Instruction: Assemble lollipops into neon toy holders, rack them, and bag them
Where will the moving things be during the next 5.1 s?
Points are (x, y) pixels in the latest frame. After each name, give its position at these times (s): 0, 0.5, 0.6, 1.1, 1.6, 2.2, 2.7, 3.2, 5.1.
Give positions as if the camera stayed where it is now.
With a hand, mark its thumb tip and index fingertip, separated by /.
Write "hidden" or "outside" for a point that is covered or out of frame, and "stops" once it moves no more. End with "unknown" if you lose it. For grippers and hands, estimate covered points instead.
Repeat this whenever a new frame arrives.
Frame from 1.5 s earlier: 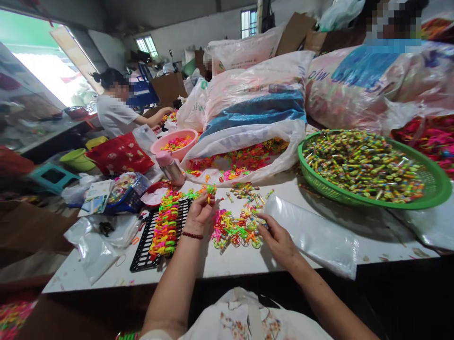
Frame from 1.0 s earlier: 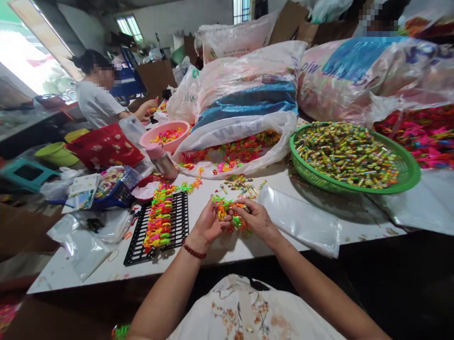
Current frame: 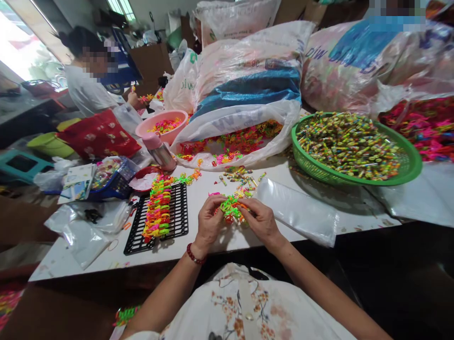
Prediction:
green toy holder: (228, 206) (222, 202) (223, 203) (228, 208) (233, 213) (236, 218) hidden hidden hidden
handful of wrapped lollipops: (243, 205) hidden hidden hidden (254, 214) (255, 215) hidden hidden (235, 225)
left hand: (229, 207)/(228, 203) (222, 203)/(216, 197) (223, 205)/(217, 196) (229, 209)/(224, 200) (233, 213)/(232, 204) (239, 216)/(240, 210) (223, 203)/(222, 204) (225, 201)/(220, 198) unknown
right hand: (241, 208)/(234, 201) (233, 223)/(228, 208) (237, 219)/(231, 208) (242, 215)/(236, 212) (241, 217)/(237, 210) (240, 221)/(238, 213) (246, 196)/(246, 195) (231, 208)/(230, 207) (227, 226)/(229, 230)

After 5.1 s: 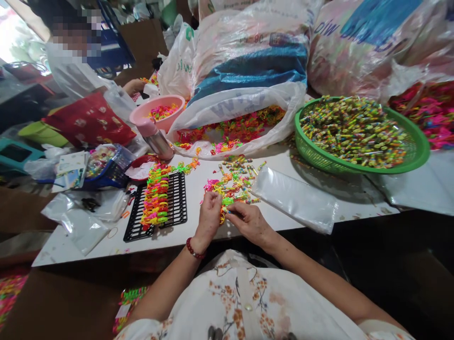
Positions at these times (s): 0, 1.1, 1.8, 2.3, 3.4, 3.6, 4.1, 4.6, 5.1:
orange toy holder: hidden (195, 157) (223, 192) (229, 194) hidden hidden hidden hidden hidden
green toy holder: hidden hidden hidden hidden hidden hidden hidden (217, 172) (209, 179)
handful of wrapped lollipops: (234, 212) (254, 171) (236, 192) (239, 194) hidden hidden hidden hidden hidden
right hand: (226, 214)/(228, 218) (252, 171)/(249, 171) (229, 194)/(227, 194) (232, 198)/(232, 197) (250, 185)/(247, 183) (239, 175)/(237, 177) (238, 172)/(237, 171) (248, 168)/(243, 167) (255, 164)/(253, 165)

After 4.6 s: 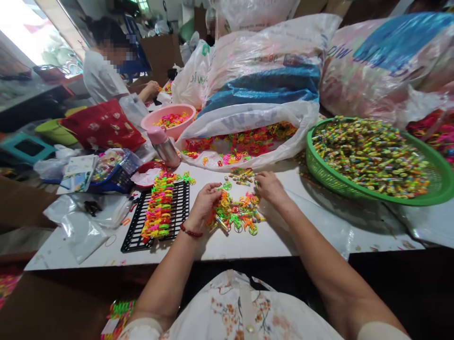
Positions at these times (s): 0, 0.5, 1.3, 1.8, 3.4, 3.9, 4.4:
green toy holder: (224, 187) (215, 194) (229, 203) (232, 205) hidden hidden hidden
handful of wrapped lollipops: hidden hidden (240, 210) (244, 210) hidden hidden (253, 202)
left hand: (225, 191)/(222, 186) (223, 200)/(215, 194) (227, 201)/(224, 200) (229, 201)/(226, 202) (200, 173)/(197, 176) (211, 181)/(203, 180) (225, 186)/(220, 190)
right hand: (255, 184)/(250, 182) (262, 180)/(261, 180) (236, 210)/(237, 207) (238, 215)/(237, 211) (259, 188)/(261, 186) (260, 187)/(258, 180) (243, 206)/(246, 213)

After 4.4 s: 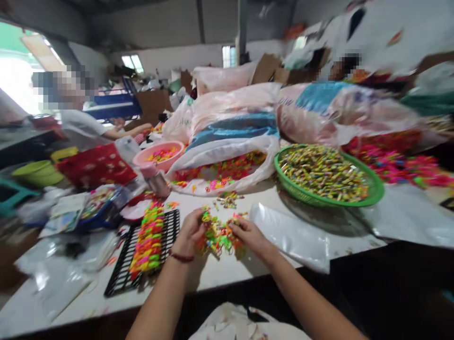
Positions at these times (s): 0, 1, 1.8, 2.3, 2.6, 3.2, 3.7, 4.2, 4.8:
green toy holder: (206, 217) (225, 235) (224, 241) hidden hidden hidden hidden hidden hidden
pink toy holder: hidden hidden hidden hidden hidden (214, 207) (226, 243) (221, 258) (222, 261)
handful of wrapped lollipops: (236, 221) (237, 234) (234, 240) (247, 234) (252, 245) (243, 234) (230, 249) hidden hidden
left hand: (210, 209)/(207, 213) (222, 222)/(222, 225) (225, 223)/(224, 228) (210, 189)/(212, 191) (210, 182)/(207, 183) (212, 208)/(208, 208) (223, 232)/(222, 239) (219, 237)/(218, 246) (221, 242)/(219, 252)
right hand: (227, 225)/(232, 233) (230, 240)/(227, 235) (232, 244)/(228, 246) (250, 238)/(241, 229) (251, 249)/(244, 247) (239, 239)/(236, 239) (231, 252)/(226, 242) (229, 251)/(227, 254) (228, 262)/(232, 274)

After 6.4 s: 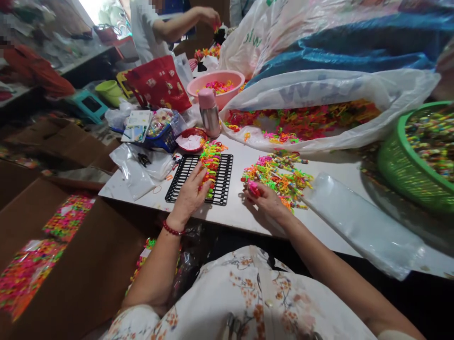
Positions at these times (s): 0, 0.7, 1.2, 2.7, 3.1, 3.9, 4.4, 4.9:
black rack loaded with neon toys: (210, 170) (226, 172) stops
pink toy holder: (253, 190) (242, 202) (248, 196) (239, 201) (238, 202) (241, 198) (245, 197) (240, 202)
left hand: (211, 182)/(210, 168) (221, 191)/(227, 176) (231, 197)/(237, 183) (225, 198)/(238, 188) stops
right hand: (245, 191)/(245, 191) (234, 205)/(233, 205) (236, 205)/(236, 197) (233, 207)/(233, 207) (233, 207)/(233, 206) (231, 207)/(234, 206) (234, 204)/(237, 204) (237, 207)/(235, 209)

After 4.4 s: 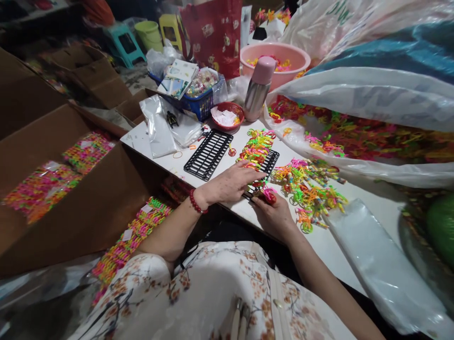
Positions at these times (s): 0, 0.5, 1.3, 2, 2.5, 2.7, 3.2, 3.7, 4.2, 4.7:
black rack loaded with neon toys: (256, 159) (260, 158) (266, 159) (259, 160) stops
pink toy holder: (268, 195) (261, 198) (267, 202) (253, 198) (255, 199) (252, 197) hidden hidden hidden hidden
orange toy holder with lollipop: hidden hidden hidden (263, 190) (258, 195) (255, 194) (254, 196) (259, 202) (256, 198) (256, 196)
green toy holder with lollipop: hidden hidden hidden hidden hidden hidden hidden hidden (309, 196) (301, 189)
left hand: (248, 185)/(271, 178) (251, 187)/(271, 181) (268, 201)/(276, 193) (248, 189)/(256, 188) (251, 192)/(270, 185) (251, 191)/(264, 185) (256, 195)/(256, 191) (258, 202)/(265, 199) (254, 199)/(265, 194) (250, 197)/(265, 186)
right hand: (254, 197)/(256, 197) (256, 201)/(253, 202) (292, 185)/(296, 181) (256, 193)/(255, 196) (251, 197)/(247, 194) (249, 198)/(245, 193) (250, 197)/(248, 194) (277, 188)/(277, 190) (297, 200)/(301, 203) (288, 195)/(284, 194)

